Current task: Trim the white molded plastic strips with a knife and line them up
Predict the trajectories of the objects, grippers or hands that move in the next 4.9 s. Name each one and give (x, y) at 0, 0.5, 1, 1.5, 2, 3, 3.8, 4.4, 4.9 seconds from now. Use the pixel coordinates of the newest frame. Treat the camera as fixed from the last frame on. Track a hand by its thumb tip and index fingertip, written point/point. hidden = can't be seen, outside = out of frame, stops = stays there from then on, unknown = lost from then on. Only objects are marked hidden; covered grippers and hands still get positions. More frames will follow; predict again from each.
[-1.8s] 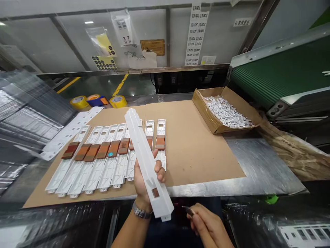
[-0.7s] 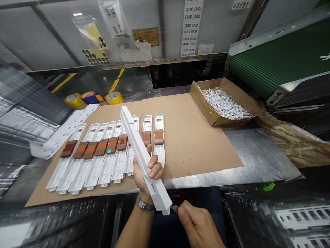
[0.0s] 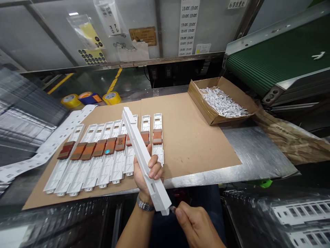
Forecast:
long white molded plastic strip: (145, 160) (141, 155) (116, 157) (114, 156) (114, 158) (149, 153) (150, 145) (152, 146) (153, 146)
small trimming knife: (174, 209) (195, 196) (189, 183) (187, 182) (188, 181) (235, 184) (183, 188) stops
left hand: (139, 154)/(148, 144) (141, 157)/(147, 146) (149, 160)/(139, 156) (148, 160)/(138, 155) (148, 160)/(140, 154) (119, 160)/(146, 150) (162, 150)/(155, 144) (163, 150)/(152, 140) (166, 150)/(153, 140)
right hand: (176, 208)/(187, 225) (196, 202)/(186, 188) (194, 193)/(190, 179) (192, 190)/(188, 176) (193, 189)/(191, 174) (211, 178)/(204, 175) (188, 191)/(184, 199) (184, 189)/(185, 201) (186, 188)/(187, 202)

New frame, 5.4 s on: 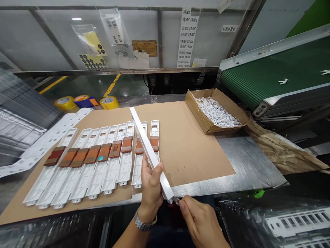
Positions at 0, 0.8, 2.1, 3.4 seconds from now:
long white molded plastic strip: (151, 154) (148, 152) (118, 154) (119, 156)
small trimming knife: (177, 200) (173, 214) (189, 188) (183, 188)
left hand: (163, 160)/(149, 148) (160, 159)/(145, 147) (163, 169)/(139, 156) (161, 165)/(137, 158)
right hand: (181, 202)/(185, 217) (177, 213)/(179, 228) (193, 197)/(189, 181) (188, 195)/(183, 183)

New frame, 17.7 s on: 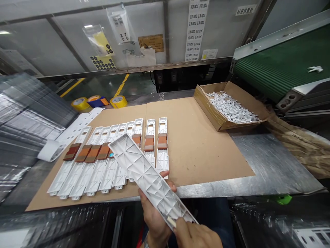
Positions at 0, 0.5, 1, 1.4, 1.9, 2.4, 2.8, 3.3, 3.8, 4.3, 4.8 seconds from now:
long white molded plastic strip: (151, 183) (148, 181) (144, 181) (116, 178) (59, 222) (47, 205) (39, 194) (68, 177) (70, 176) (59, 178) (52, 179)
small trimming knife: hidden hidden (192, 183) (195, 156) (161, 157) hidden hidden hidden hidden hidden hidden
orange-brown weight block: (84, 153) (84, 153) (84, 153) (84, 153) (84, 153) (84, 153) (86, 154) (89, 155) (67, 158) (66, 177) (58, 183)
left hand: (141, 185)/(165, 172) (140, 184)/(163, 171) (129, 182)/(149, 166) (100, 184)/(123, 164) (55, 195)/(85, 183) unknown

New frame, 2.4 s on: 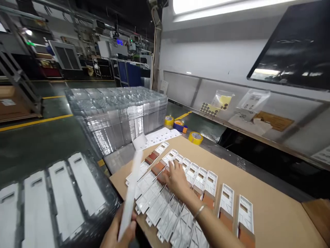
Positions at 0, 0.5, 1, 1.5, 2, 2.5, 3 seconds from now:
long white molded plastic strip: (144, 223) (135, 193) (146, 187) (148, 188) (153, 194) (157, 198) (116, 199)
orange-brown weight block: (158, 168) (158, 170) (157, 172) (160, 174) (154, 194) (157, 205) (116, 200)
right hand: (168, 173)/(170, 160) (155, 169)/(161, 164) (157, 170)/(161, 167) (159, 186)/(157, 162) (158, 205)/(155, 175) (161, 185)/(167, 167) (141, 180)/(141, 181)

